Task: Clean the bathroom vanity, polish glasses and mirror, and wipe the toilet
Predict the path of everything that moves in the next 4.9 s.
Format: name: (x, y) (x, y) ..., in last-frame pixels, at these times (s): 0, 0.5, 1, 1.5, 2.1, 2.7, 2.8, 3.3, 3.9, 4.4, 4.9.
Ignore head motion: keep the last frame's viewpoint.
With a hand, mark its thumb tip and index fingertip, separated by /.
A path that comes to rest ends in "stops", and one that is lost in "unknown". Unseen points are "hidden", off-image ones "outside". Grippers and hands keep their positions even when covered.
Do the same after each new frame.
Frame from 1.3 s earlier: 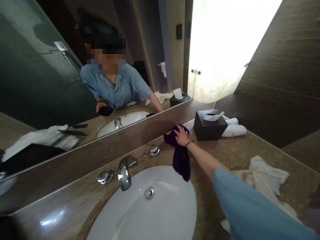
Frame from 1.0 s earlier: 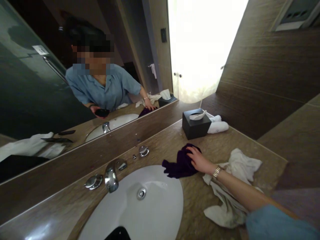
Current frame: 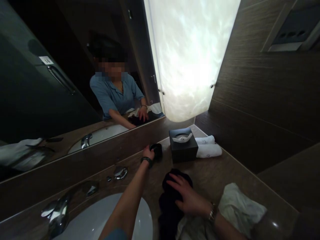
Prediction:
purple cloth: (173, 199) (180, 200) (176, 203) stops
white paper tissue: (182, 138) (182, 138) (182, 138) (182, 128) (172, 145) (172, 124) (163, 119) (145, 174) outside (195, 236) hidden
crumpled off-white cloth: (227, 217) outside (211, 206) stops
left hand: (152, 149)/(150, 145) (177, 194)/(177, 182) (183, 239)/(181, 214) (179, 145)/(170, 137) (174, 152)/(174, 150) (168, 105)/(167, 109) (159, 100)/(157, 106) unknown
right hand: (181, 203)/(168, 182) outside (195, 162)/(191, 150) (193, 117)/(191, 119) (188, 144)/(184, 143) (185, 138)/(180, 132) (182, 144)/(182, 145) (188, 177)/(173, 163) outside outside/(194, 228) unknown

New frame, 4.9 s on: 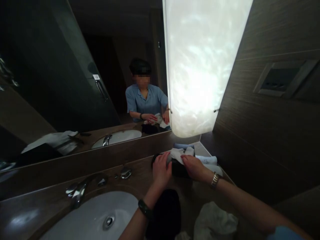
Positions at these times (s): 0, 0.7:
left hand: (170, 162)/(170, 152) (181, 149)/(182, 148)

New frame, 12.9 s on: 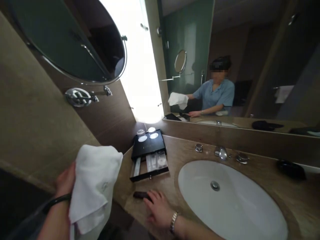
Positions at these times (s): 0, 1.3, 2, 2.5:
purple cloth: (291, 169) (291, 169) (291, 169) (310, 235)
small black toiletry tube: (142, 195) (251, 194) (246, 187) (199, 168)
right hand: (146, 224)/(143, 202) (251, 181)/(251, 183) (316, 208)/(305, 199) (298, 218)/(297, 212)

